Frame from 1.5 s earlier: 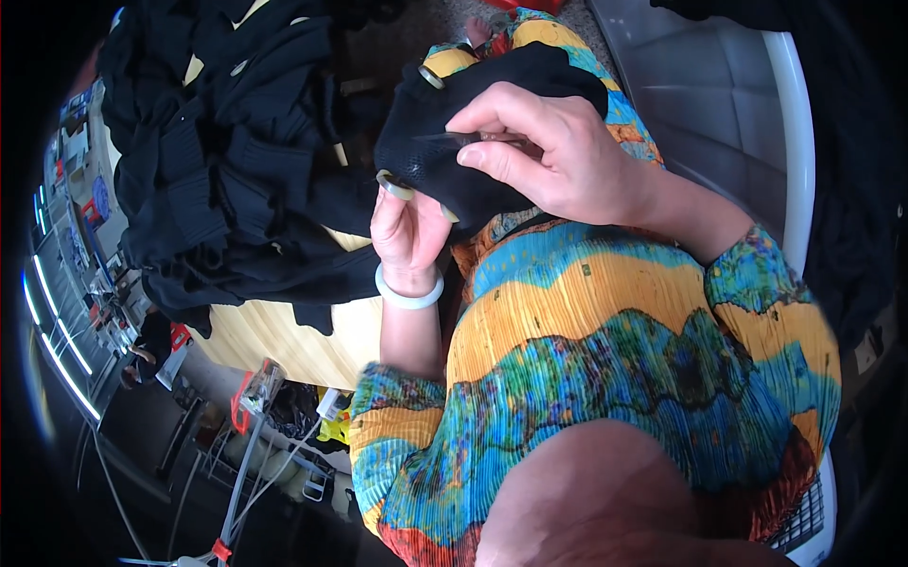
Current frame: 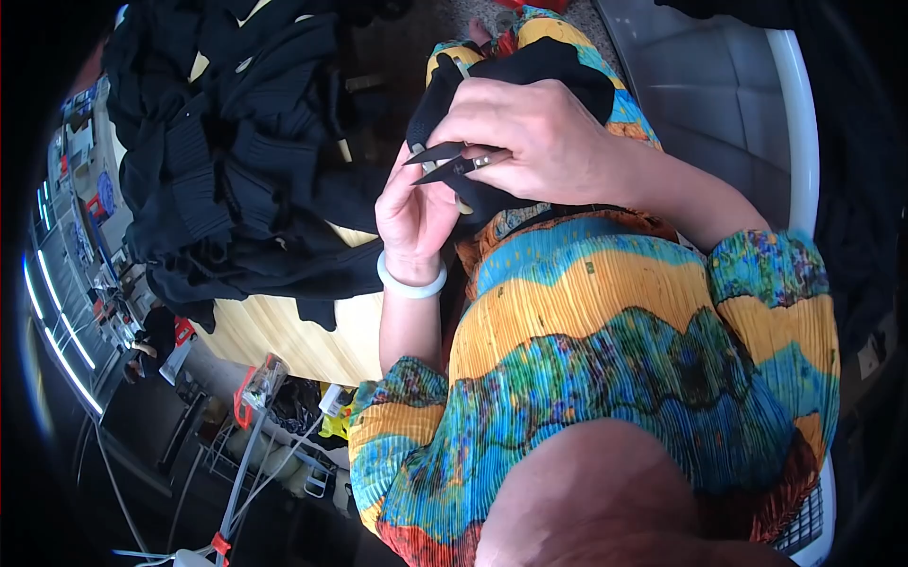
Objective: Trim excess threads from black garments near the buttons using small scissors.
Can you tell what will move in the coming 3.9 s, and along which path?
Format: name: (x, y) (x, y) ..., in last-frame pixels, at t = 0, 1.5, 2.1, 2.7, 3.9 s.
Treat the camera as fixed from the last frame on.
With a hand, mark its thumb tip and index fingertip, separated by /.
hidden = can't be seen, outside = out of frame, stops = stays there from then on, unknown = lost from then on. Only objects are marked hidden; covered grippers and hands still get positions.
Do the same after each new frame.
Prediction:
small metal thread snips: (465, 159) (531, 89) (477, 157) (474, 164) (483, 152)
black knit garment with buttons: (497, 125) (491, 145) (478, 138) (485, 137) (498, 134)
left hand: (400, 172)/(424, 122) (387, 159)/(418, 115) (376, 179)/(413, 129) (393, 181)/(424, 131) (410, 180)/(435, 130)
right hand: (467, 155)/(450, 134) (494, 117)/(491, 68) (484, 167)/(475, 137) (487, 179)/(477, 151) (471, 178)/(442, 124)

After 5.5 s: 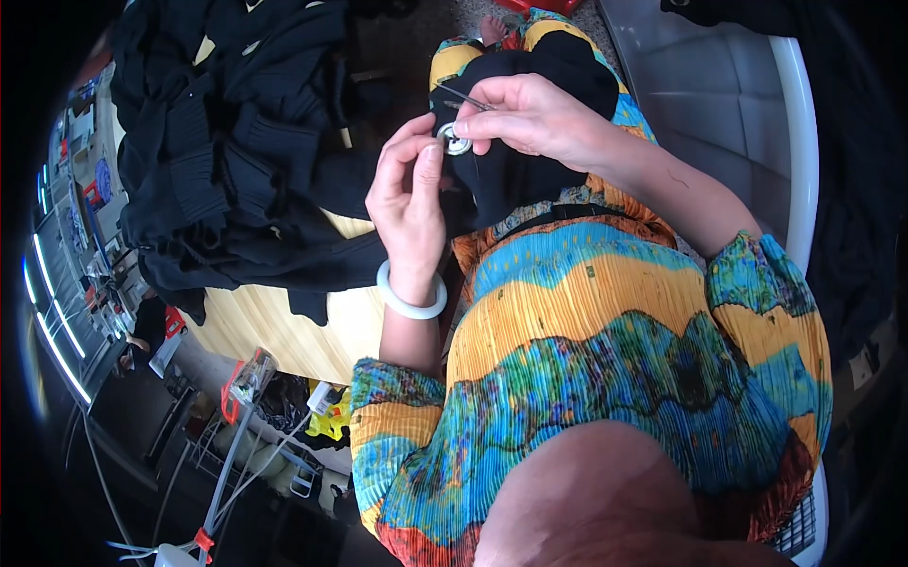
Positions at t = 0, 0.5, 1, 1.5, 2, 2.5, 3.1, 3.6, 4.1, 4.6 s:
small metal thread snips: (478, 103) (479, 95) (489, 108) (496, 104) (532, 82) (479, 158) (498, 130) (467, 151) (459, 162) (462, 163)
black knit garment with buttons: (514, 139) (513, 138) (510, 135) (507, 139) (500, 140) (514, 124) (493, 118) stops
left hand: (432, 147)/(436, 139) (372, 142)/(400, 152) (420, 142)/(442, 134) (417, 152)/(441, 129) (400, 156)/(432, 122) (432, 155)/(449, 137) (398, 172)/(425, 117) (395, 164)/(424, 118) (406, 169)/(432, 129) (405, 167)/(431, 127)
right hand: (459, 127)/(461, 130) (463, 117)/(464, 123) (476, 148)/(469, 115) (475, 117)/(485, 102) (499, 95)/(499, 71) (487, 152)/(475, 134) (484, 155)/(486, 110) (501, 160)/(492, 136) (500, 169)/(477, 144) (498, 168)/(488, 147)

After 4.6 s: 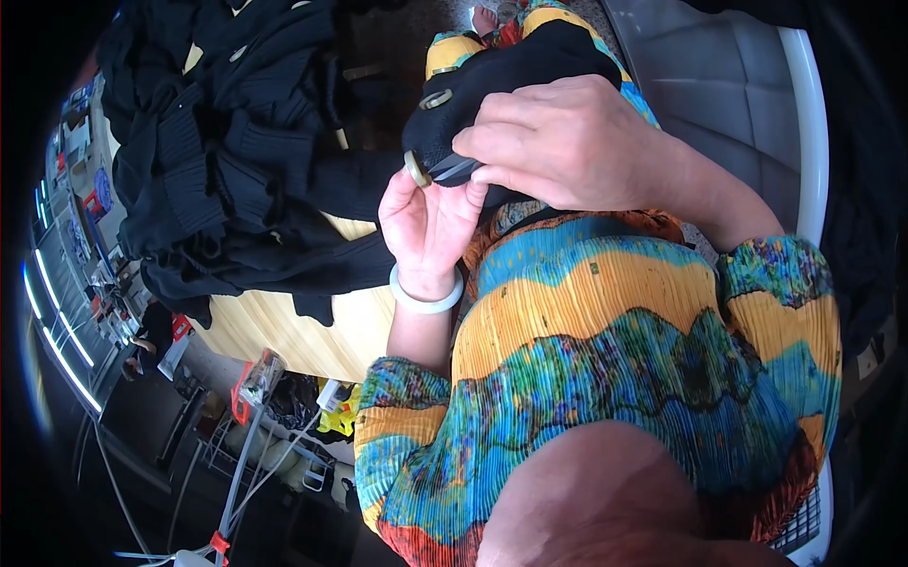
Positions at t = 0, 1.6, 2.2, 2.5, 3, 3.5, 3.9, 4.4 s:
small metal thread snips: (463, 163) (451, 148) (449, 144) (466, 133) (495, 91) (561, 7) (512, 5) (485, 26)
black knit garment with buttons: (499, 111) (503, 102) (504, 101) (501, 99) (509, 131) (521, 120) stops
left hand: (404, 167)/(430, 126) (396, 156)/(420, 110) (394, 154)/(418, 112) (392, 151)/(415, 108) (415, 103)/(453, 118) (463, 171)/(475, 140) (459, 156)/(468, 137) (475, 158)/(485, 145)
right hand: (501, 167)/(489, 146) (491, 149)/(502, 140) (489, 145)/(495, 135) (486, 139)/(482, 120) (486, 126)/(466, 75) (512, 8)/outside (485, 32)/(477, 6) (456, 62)/(455, 17)

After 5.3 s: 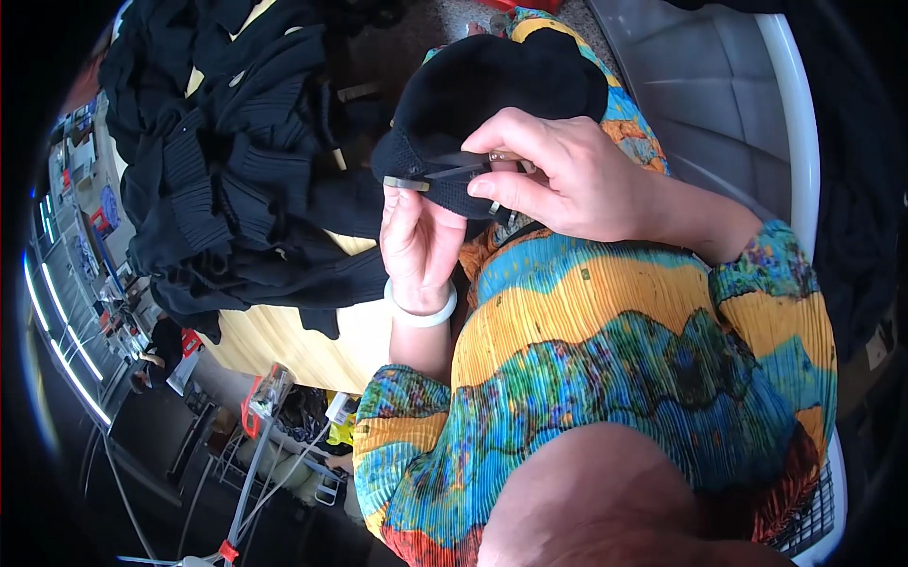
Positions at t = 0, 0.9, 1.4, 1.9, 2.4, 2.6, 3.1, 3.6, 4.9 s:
small metal thread snips: (480, 163) (456, 163) (468, 157) (475, 133) (475, 153) (477, 130) (490, 127) (473, 157) (473, 138)
left hand: (398, 189)/(400, 135) (400, 184)/(414, 144) (394, 190)/(402, 147) (396, 188)/(410, 134) (414, 184)/(433, 136) (409, 181)/(431, 130) (398, 177)/(422, 129) (392, 178)/(415, 128) (413, 162)/(439, 120)
right hand: (486, 187)/(481, 152) (473, 177)/(471, 148) (473, 176)/(469, 144) (473, 152)/(471, 129) (462, 175)/(434, 147) (457, 145)/(450, 123) (478, 151)/(473, 107) (479, 169)/(486, 148) (461, 148)/(444, 114)

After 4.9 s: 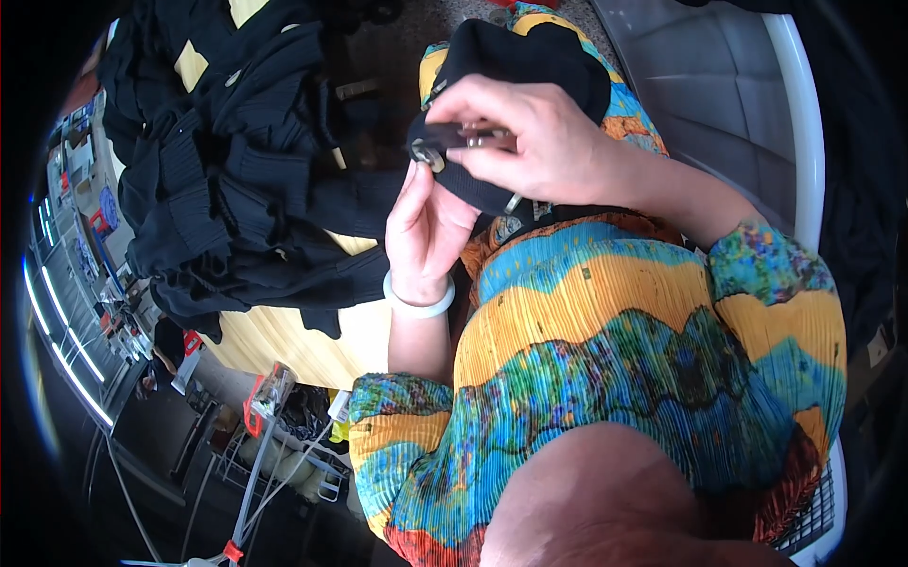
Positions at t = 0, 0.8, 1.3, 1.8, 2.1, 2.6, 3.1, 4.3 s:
small metal thread snips: (475, 137) (472, 65) (501, 119) (491, 166) (505, 119) (510, 155) (497, 168) (480, 116)
black knit garment with buttons: (501, 111) (505, 129) (511, 122) (505, 113) (499, 114) (483, 99) (485, 100) (504, 127)
left hand: (415, 162)/(441, 119) (461, 157)/(467, 146) (428, 166)/(452, 123) (446, 171)/(466, 143) (438, 182)/(448, 124) (419, 189)/(409, 122) (425, 198)/(420, 131) (409, 132)/(437, 108)
right hand: (464, 147)/(446, 114) (462, 91)/(454, 68) (492, 149)/(463, 108) (496, 156)/(474, 140) (487, 131)/(475, 93) (510, 186)/(507, 148) (500, 188)/(496, 157) (466, 142)/(451, 97)

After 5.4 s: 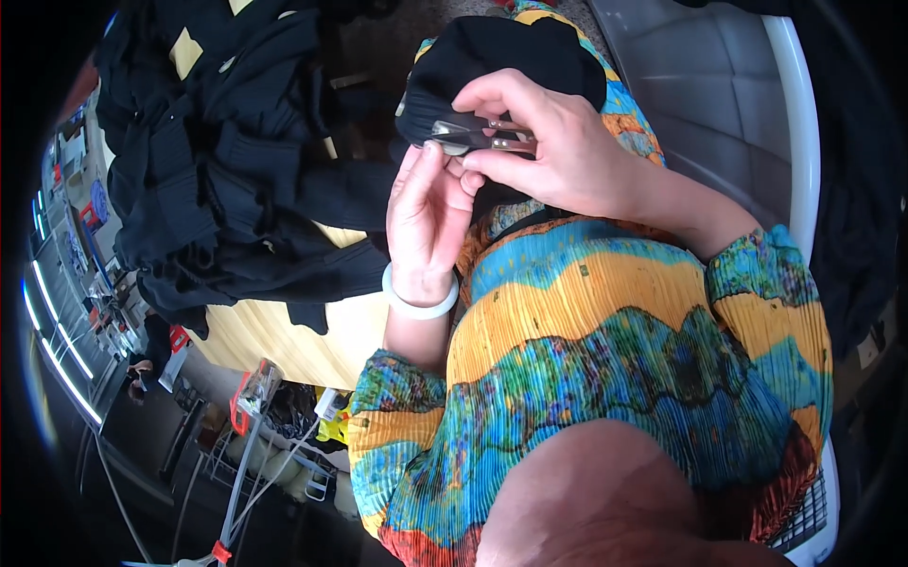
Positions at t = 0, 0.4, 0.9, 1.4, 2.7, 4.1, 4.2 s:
small metal thread snips: (490, 135) (495, 141) (499, 109) (513, 161) (494, 152) (499, 144) (492, 154)
black knit garment with buttons: (494, 92) (500, 96) (494, 113) (482, 94) stops
left hand: (426, 144)/(442, 122) (446, 157)/(454, 129) (430, 178)/(443, 125) (419, 171)/(409, 121) (424, 181)/(409, 132) (417, 192)/(413, 129) (428, 192)/(423, 133)
right hand: (475, 163)/(471, 109) (484, 161)/(467, 119) (500, 121)/(468, 79) (507, 190)/(501, 149) (494, 173)/(495, 141) (503, 163)/(497, 132) (500, 170)/(493, 140)

